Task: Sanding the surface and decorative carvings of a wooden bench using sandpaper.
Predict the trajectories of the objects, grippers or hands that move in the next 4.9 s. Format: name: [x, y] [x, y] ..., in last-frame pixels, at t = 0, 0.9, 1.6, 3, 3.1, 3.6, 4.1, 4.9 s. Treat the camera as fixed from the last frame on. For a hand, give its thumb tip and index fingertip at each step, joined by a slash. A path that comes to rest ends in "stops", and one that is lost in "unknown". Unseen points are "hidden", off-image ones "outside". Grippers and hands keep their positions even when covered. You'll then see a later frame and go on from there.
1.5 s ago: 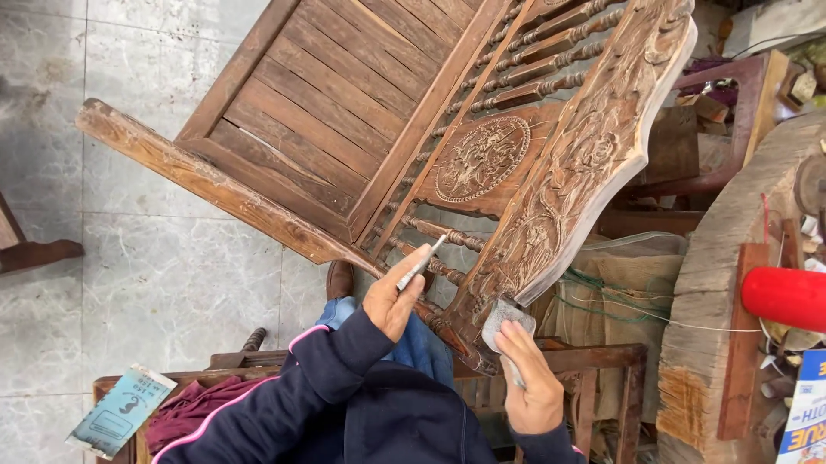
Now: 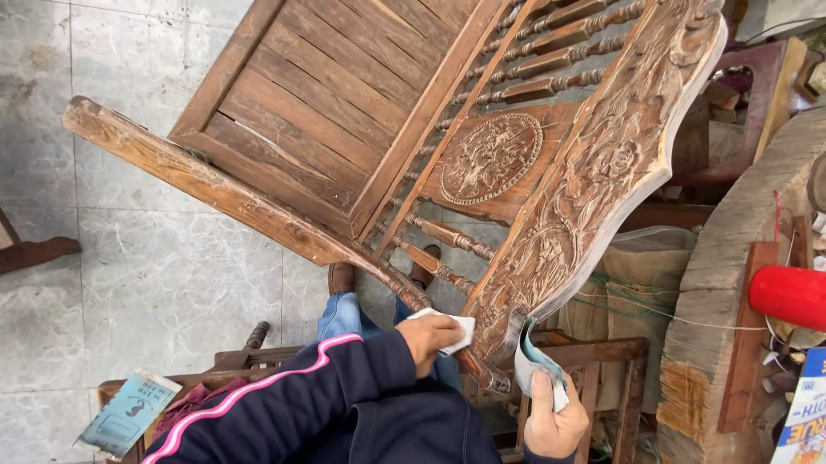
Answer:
folded white sandpaper: [448, 330] [390, 331] [405, 367] [379, 336] [381, 337] [470, 342] [506, 335] [510, 339]
worn grey sandpaper with blue backing: [538, 367] [484, 320] [516, 326] [493, 307] [499, 272] [568, 287] [637, 228] [612, 249]
left hand: [434, 354]/[462, 338] [394, 344]/[388, 320] [411, 373]/[398, 357] [384, 345]/[372, 324] [386, 342]/[375, 322] [456, 364]/[467, 326] [515, 365]/[542, 324] [523, 356]/[541, 322]
right hand: [541, 373]/[539, 363] [507, 337]/[481, 336] [538, 325]/[507, 343] [508, 307]/[485, 319] [516, 271]/[496, 282] [591, 320]/[556, 291] [639, 252]/[639, 223] [621, 280]/[614, 253]

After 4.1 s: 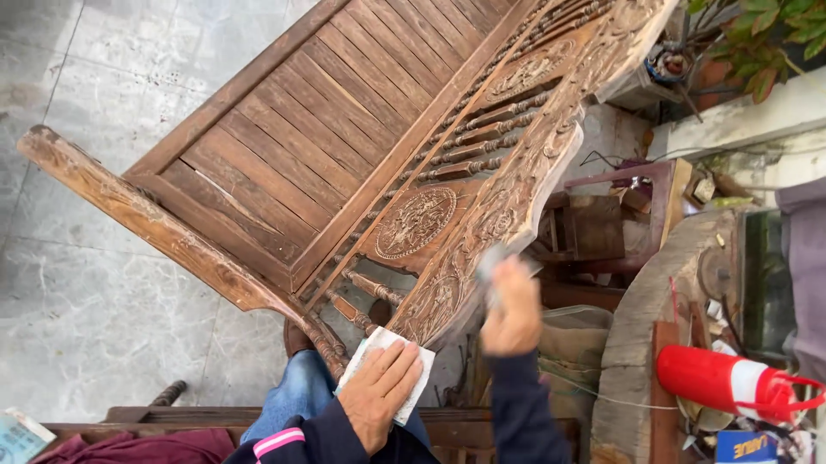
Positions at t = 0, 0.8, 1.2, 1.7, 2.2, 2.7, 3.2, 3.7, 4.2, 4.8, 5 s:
folded white sandpaper: [386, 372] [392, 378] [444, 313] [466, 286] [461, 285] stops
worn grey sandpaper with blue backing: [497, 272] [480, 291] [541, 205] [568, 154] [585, 117] [583, 113] [538, 177] [544, 194] [560, 150] [577, 140] [560, 156]
left hand: [394, 405]/[419, 361] [405, 399]/[422, 362] [456, 337]/[467, 294] [463, 309]/[480, 259] stops
right hand: [501, 294]/[497, 266] [491, 322]/[479, 293] [544, 233]/[537, 213] [570, 173]/[564, 153] [585, 136]/[579, 119] [576, 144]/[570, 126] [534, 192]/[534, 179] [549, 223]/[539, 201] [562, 170]/[560, 149] [573, 166]/[565, 146] [562, 180]/[556, 158]

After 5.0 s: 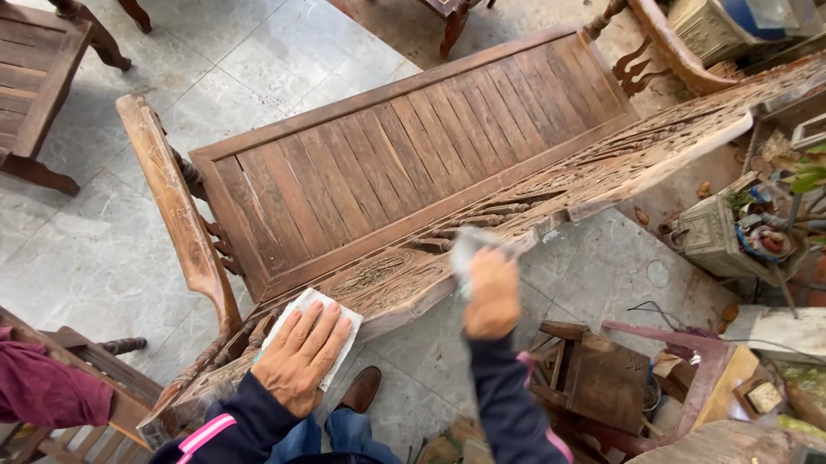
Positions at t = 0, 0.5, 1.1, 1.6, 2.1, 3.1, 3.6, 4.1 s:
folded white sandpaper: [311, 336] [308, 335] [308, 335] [310, 330] [444, 297] [460, 278] [422, 299] [481, 254]
worn grey sandpaper with blue backing: [481, 255] [528, 237] [525, 230] [501, 241] [556, 301] [602, 300] [613, 287] [622, 302]
left hand: [314, 372]/[343, 320] [317, 367]/[345, 319] [316, 371]/[341, 320] [326, 352]/[340, 313] [444, 323]/[461, 272] [474, 309]/[501, 266] [444, 329]/[452, 279] [500, 275]/[517, 233]
right hand: [476, 281]/[477, 256] [526, 261]/[525, 239] [509, 258]/[514, 236] [494, 269]/[491, 245] [597, 308]/[577, 288] [625, 306]/[617, 288] [632, 295]/[623, 279] [644, 309]/[638, 294]

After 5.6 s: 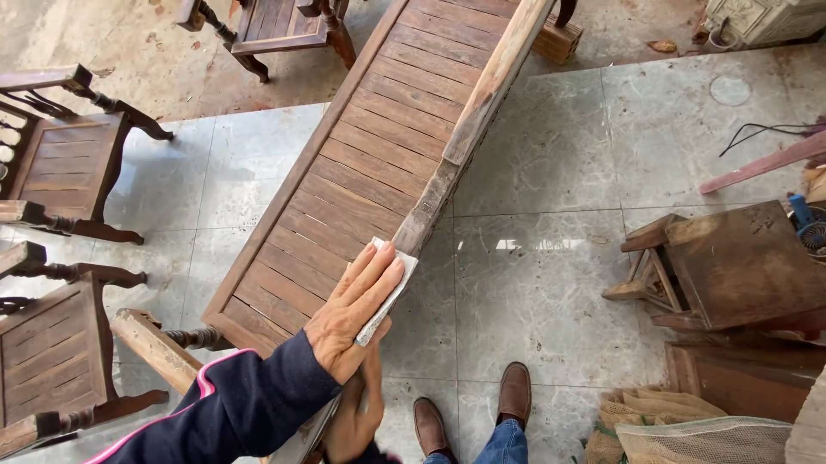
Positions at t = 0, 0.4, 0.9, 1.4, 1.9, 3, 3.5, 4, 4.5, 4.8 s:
folded white sandpaper: [386, 286] [391, 281] [388, 282] [377, 285] [382, 282] [299, 412] [295, 410] [296, 407] [299, 404] [296, 411]
worn grey sandpaper with blue backing: hidden hidden hidden [412, 338] [430, 290] [376, 389] [430, 290] [421, 297] [440, 287] hidden
left hand: [384, 322]/[400, 265] [387, 318]/[401, 260] [387, 317]/[402, 257] [378, 309]/[388, 251] [380, 307]/[388, 252] [305, 430]/[310, 376] [299, 430]/[306, 371] [302, 424]/[309, 365] stops
right hand: [357, 366]/[373, 331] [399, 296]/[406, 269] [402, 298]/[413, 261] [398, 313]/[414, 274] [410, 276]/[417, 245] [360, 382]/[376, 342] [412, 301]/[404, 304] [411, 289]/[410, 271] [421, 293]/[415, 297] [343, 434]/[357, 402]

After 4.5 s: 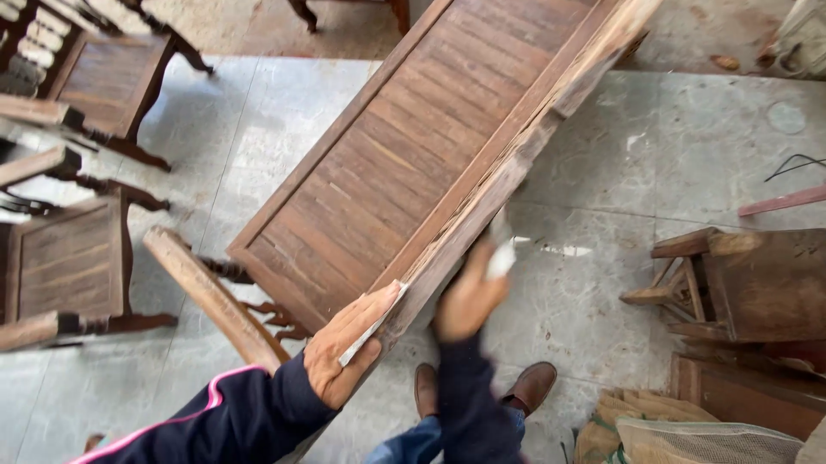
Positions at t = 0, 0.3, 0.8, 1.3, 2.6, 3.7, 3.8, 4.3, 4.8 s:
folded white sandpaper: [373, 324] [372, 328] [370, 325] [376, 322] [380, 315] [306, 427] [307, 425] [303, 432] [380, 319]
worn grey sandpaper with blue backing: [501, 247] hidden hidden hidden [386, 428] outside outside hidden hidden
left hand: [372, 345]/[390, 290] [375, 342]/[393, 289] [373, 342]/[392, 291] [377, 343]/[393, 290] [382, 335]/[383, 289] [293, 456]/[316, 414] [293, 455]/[315, 412] [290, 450]/[310, 408] [381, 331]/[388, 287]
right hand: [482, 250]/[472, 254] [384, 370]/[399, 344] [394, 345]/[401, 316] [388, 368]/[398, 342] [370, 407]/[385, 380] outside outside/[324, 441] [332, 447]/[342, 416] [402, 325]/[410, 306]

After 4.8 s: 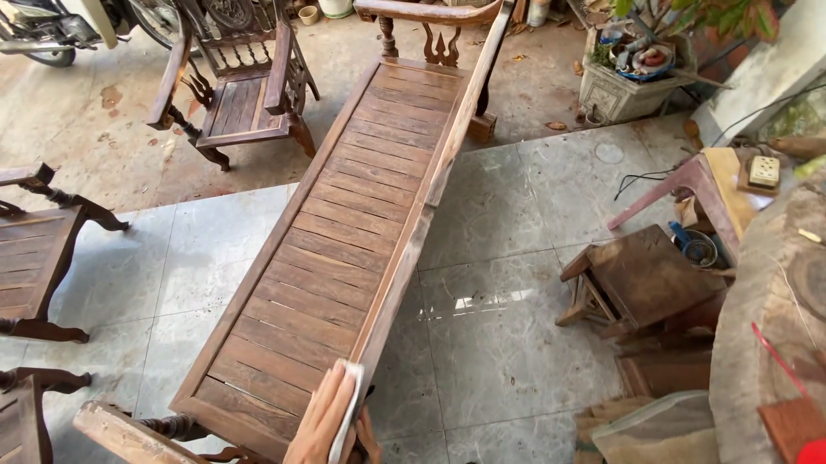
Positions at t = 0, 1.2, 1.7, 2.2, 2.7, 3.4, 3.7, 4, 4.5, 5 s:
folded white sandpaper: [346, 406] hidden hidden [451, 181] [457, 146] [452, 152] [454, 160] [489, 98] [470, 121] [454, 181]
worn grey sandpaper with blue backing: hidden [454, 233] [487, 168] [495, 52] [486, 32] [486, 39] [499, 13] [491, 23] [498, 24] [483, 47]
left hand: [350, 416]/[346, 375] [433, 260]/[437, 242] [473, 190]/[472, 180] [487, 181]/[460, 151] [483, 148]/[464, 112] [476, 156]/[457, 118] [485, 160]/[460, 122] [528, 104]/[505, 65] [495, 122]/[465, 96] [483, 166]/[448, 152]
right hand: [372, 412]/[374, 391] [474, 147]/[477, 135] [473, 135]/[471, 119] [505, 71]/[485, 57] [496, 49]/[480, 40] [498, 49]/[483, 40] [504, 24]/[499, 15] [500, 37]/[489, 26] [509, 37]/[501, 31] [503, 57]/[484, 53]

